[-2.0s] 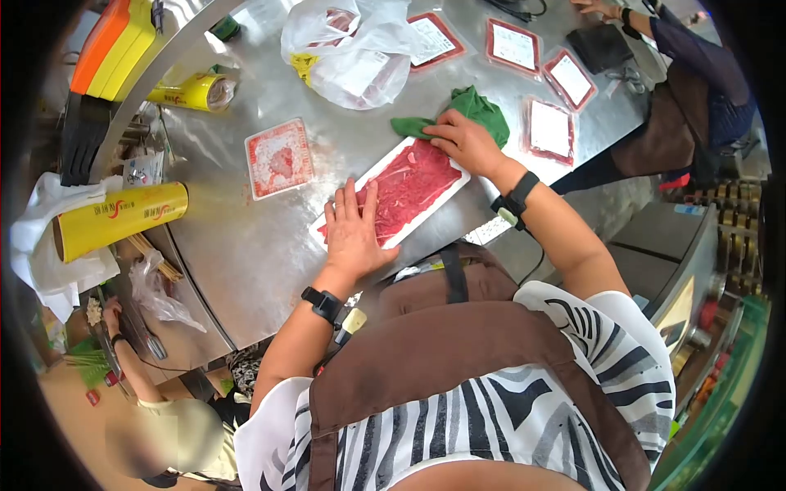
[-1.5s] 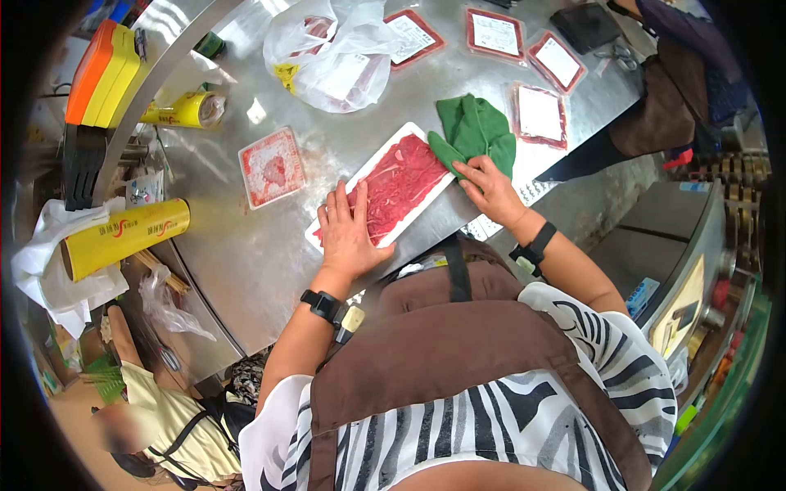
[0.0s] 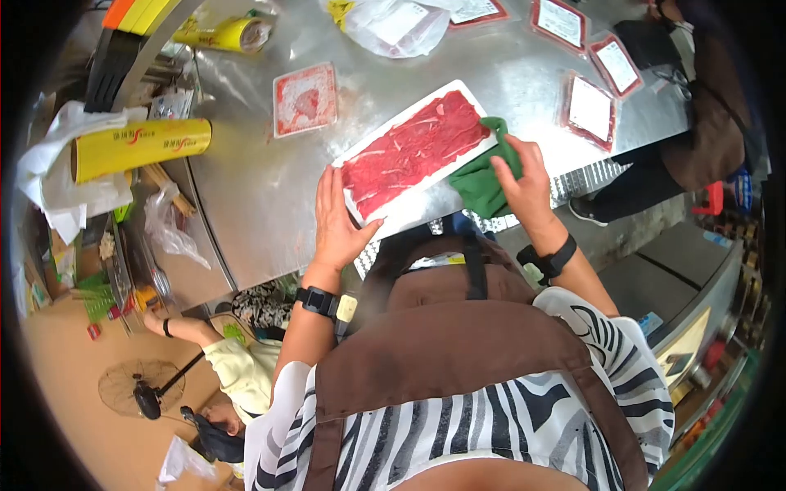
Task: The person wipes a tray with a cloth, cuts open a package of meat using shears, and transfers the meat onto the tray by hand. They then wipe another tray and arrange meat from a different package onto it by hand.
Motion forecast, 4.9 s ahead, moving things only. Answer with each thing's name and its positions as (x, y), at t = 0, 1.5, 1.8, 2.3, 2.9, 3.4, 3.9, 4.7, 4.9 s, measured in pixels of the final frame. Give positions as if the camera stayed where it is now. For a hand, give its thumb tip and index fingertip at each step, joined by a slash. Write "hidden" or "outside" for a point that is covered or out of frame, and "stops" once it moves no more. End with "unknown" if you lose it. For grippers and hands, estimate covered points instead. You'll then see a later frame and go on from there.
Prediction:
white rectangular tray of sliced meat: (414, 153) (407, 156) (407, 154) (409, 154) (389, 159) (389, 159) (389, 159) (377, 172) (387, 167)
green cloth: (486, 176) (321, 220) (330, 217) (365, 259) (368, 237) (366, 236) (340, 252) (279, 134) (327, 117)
left hand: (378, 218)/(335, 168) (289, 170)/(282, 161) (329, 185)/(320, 175) (362, 265)/(359, 251) (363, 229)/(342, 192) (362, 230)/(338, 188) (319, 225)/(321, 212) (363, 221)/(314, 175) (368, 220)/(319, 173)
right hand: (502, 158)/(510, 138) (483, 130)/(493, 111) (481, 118)/(481, 109) (482, 118)/(482, 108) (370, 219)/(354, 197) (363, 218)/(347, 200) (329, 275)/(297, 234) (240, 150)/(248, 138) (324, 167)/(320, 160)

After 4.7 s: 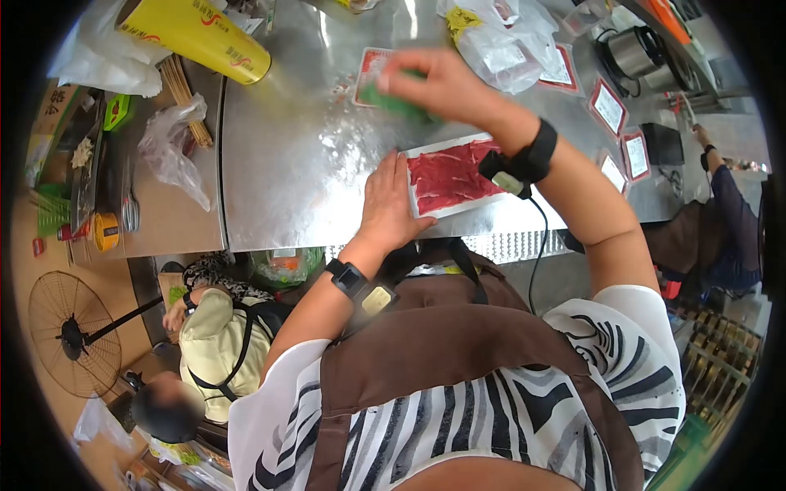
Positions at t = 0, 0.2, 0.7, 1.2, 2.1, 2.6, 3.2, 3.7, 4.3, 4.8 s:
white rectangular tray of sliced meat: (457, 176) (463, 174) (470, 176) (478, 170) (431, 176) (431, 176) (419, 178) (391, 181) (304, 234) (328, 175)
green cloth: (399, 98) (422, 106) (450, 102) (487, 103) (495, 106) (495, 106) (495, 106) (493, 104) (352, 77) (507, 141)
empty stained square plastic tray: (372, 76) (372, 76) (372, 76) (372, 76) (358, 105) (305, 127) (296, 136) stops
left hand: (429, 215)/(402, 153) (429, 216)/(402, 154) (434, 217)/(403, 154) (435, 217)/(406, 153) (330, 131)/(323, 134) (285, 162)/(285, 167) (345, 187)/(341, 197) (307, 190)/(319, 186) (228, 272)/(236, 260) (250, 199)/(267, 191)
right hand: (383, 90)/(385, 85) (410, 150)/(408, 142) (476, 137)/(475, 131) (542, 127)/(538, 121) (504, 168)/(510, 146) (418, 196)/(424, 155) (499, 168)/(500, 169) (501, 107)/(516, 100) (344, 115)/(332, 94) (500, 175)/(503, 148)

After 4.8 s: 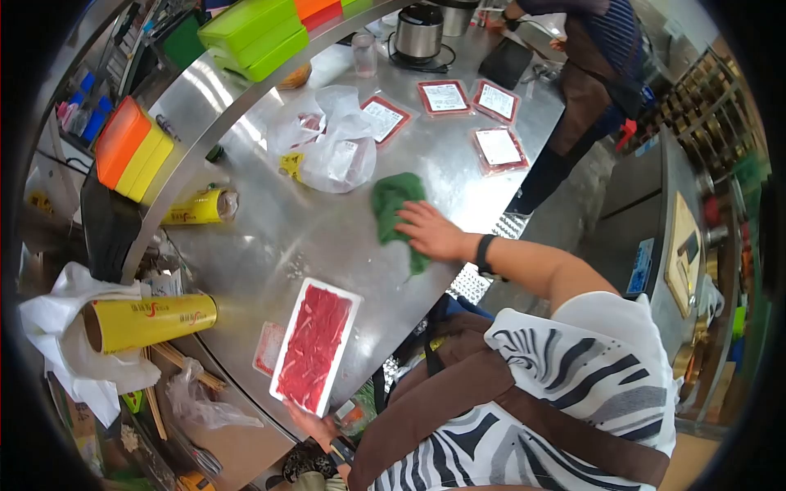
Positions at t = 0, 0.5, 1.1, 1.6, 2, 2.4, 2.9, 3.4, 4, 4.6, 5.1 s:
white rectangular tray of sliced meat: (316, 346) (263, 324) (275, 384) (321, 357) (326, 339) (326, 339) (326, 339) (326, 339) (326, 339) (344, 316) (319, 318)
green cloth: (399, 212) (345, 348) (304, 302) (294, 247) stops
empty stained square plastic tray: (267, 350) (267, 350) (267, 350) (267, 350) (264, 216) (246, 269) (334, 444) (341, 413) (341, 413) hidden hidden
left hand: (282, 401)/(288, 387) (245, 388)/(247, 372) (257, 448)/(259, 429) (276, 403)/(285, 393) (296, 433)/(299, 419) (384, 482)/(384, 469) outside/(409, 483) outside (305, 427)/(289, 417) (315, 372)/(309, 370) (298, 373)/(298, 373)
right hand: (415, 243)/(398, 226) (386, 380)/(364, 377) (316, 321)/(300, 317) (307, 226)/(316, 217) (300, 207)/(302, 201) (278, 249)/(285, 250) (339, 462)/(342, 461) (352, 453)/(368, 442) (380, 348)/(386, 351) (402, 240)/(399, 237) (337, 237)/(327, 224)

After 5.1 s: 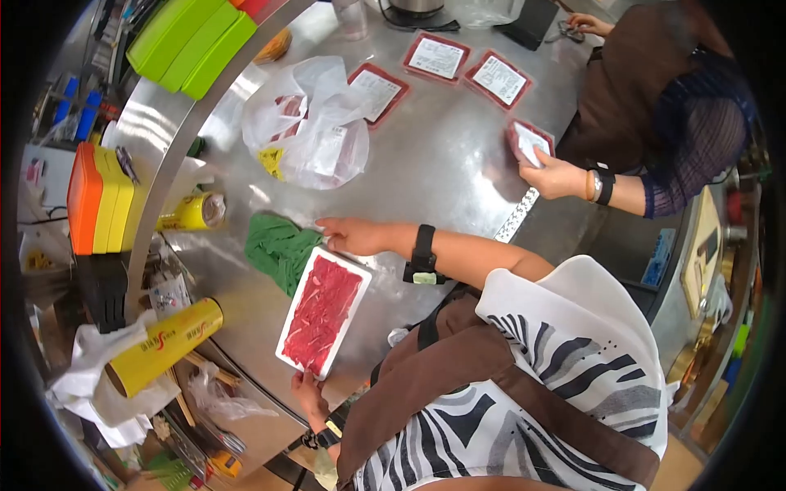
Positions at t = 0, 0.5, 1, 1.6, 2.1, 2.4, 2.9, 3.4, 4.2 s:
white rectangular tray of sliced meat: (323, 312) (312, 309) (309, 310) (306, 319) (306, 320) (308, 319) (310, 317) (310, 315) (305, 303)
white plastic bag with yellow print: (307, 123) (307, 123) (307, 123) (307, 123) (287, 117) (284, 124) (284, 124) (282, 127) (285, 137)
sealed meat package with white label: (375, 93) (375, 93) (375, 93) (375, 93) (375, 93) (375, 93) (380, 103) (390, 129) (388, 138)
left hand: (306, 368)/(306, 366) (289, 360)/(288, 356) (286, 362)/(286, 359) (284, 369)/(285, 367) (283, 369)/(284, 367) (283, 367)/(283, 364) (285, 367)/(285, 364) (287, 367)/(287, 366) (273, 351)/(272, 349)
right hand: (330, 244)/(320, 225) (366, 221)/(362, 202) (334, 236)/(324, 199) (346, 160)/(348, 148) (312, 159)/(329, 130) (350, 151)/(352, 130) (373, 150)/(378, 135) (313, 162)/(302, 150) (389, 135)/(395, 100)

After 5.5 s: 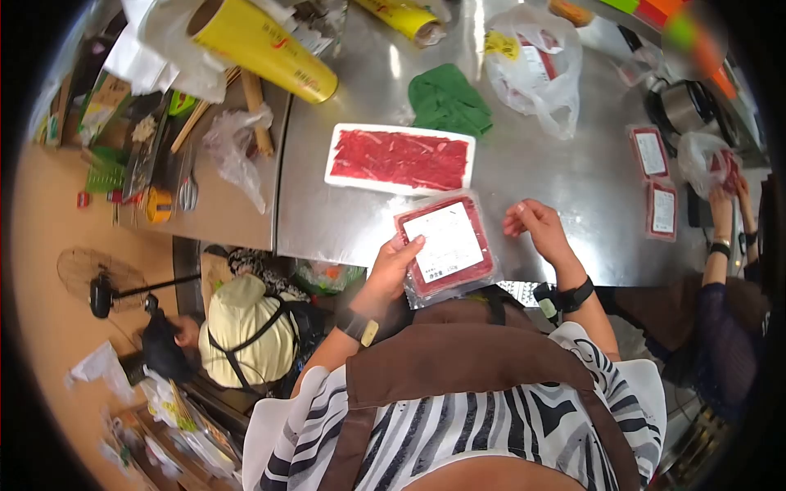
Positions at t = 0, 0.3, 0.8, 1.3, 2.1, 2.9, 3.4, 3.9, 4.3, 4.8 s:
sealed meat package with white label: (443, 245) (387, 267) (315, 294) (258, 312) (237, 348) (199, 307) (214, 306) (228, 302) (237, 302) (237, 305)
gray-handled shears with red pivot: (188, 187) (188, 187) (188, 187) (188, 187) (195, 189) (235, 307) (256, 317) (266, 309) (268, 303) (265, 293)
left hand: (423, 240)/(431, 232) (363, 270)/(369, 257) (296, 299)/(302, 286) (253, 325)/(254, 308) (232, 358)/(232, 350) (194, 315)/(195, 303) (210, 314)/(210, 301) (225, 311)/(224, 299) (232, 310)/(232, 297) (234, 312)/(235, 299)
right hand: (518, 206)/(509, 216) (464, 215)/(462, 219) (353, 270)/(356, 272) (250, 250)/(253, 241) (193, 202)/(191, 191) (229, 324)/(238, 298) (247, 333)/(258, 307) (253, 324)/(275, 306) (253, 316)/(276, 302) (250, 308)/(274, 290)

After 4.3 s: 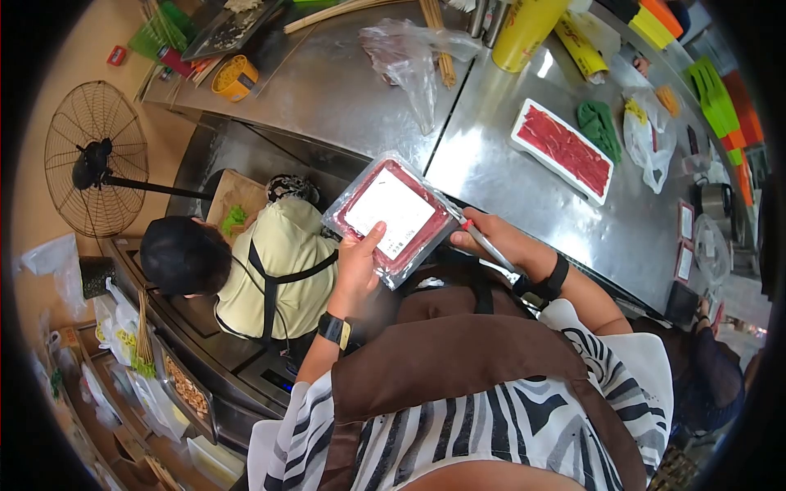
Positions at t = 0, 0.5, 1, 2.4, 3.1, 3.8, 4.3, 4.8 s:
sealed meat package with white label: (391, 216) (398, 219) (394, 226) (395, 248) (387, 251) (382, 248) (352, 207) (381, 204)
gray-handled shears with red pivot: (469, 226) (464, 214) (460, 207) (468, 225) (438, 211) (407, 202) (485, 240) (469, 238)
left hand: (382, 224)/(379, 208) (391, 226)/(390, 211) (386, 230)/(386, 213) (382, 249)/(393, 233) (375, 248)/(387, 229) (369, 247)/(380, 226) (338, 208)/(342, 192) (366, 202)/(372, 186)
right hand: (453, 235)/(460, 230) (449, 224)/(457, 216) (446, 219)/(455, 222) (459, 247)/(467, 231) (427, 230)/(440, 223) (399, 222)/(412, 214) (490, 262)/(478, 257) (469, 255)/(477, 260)

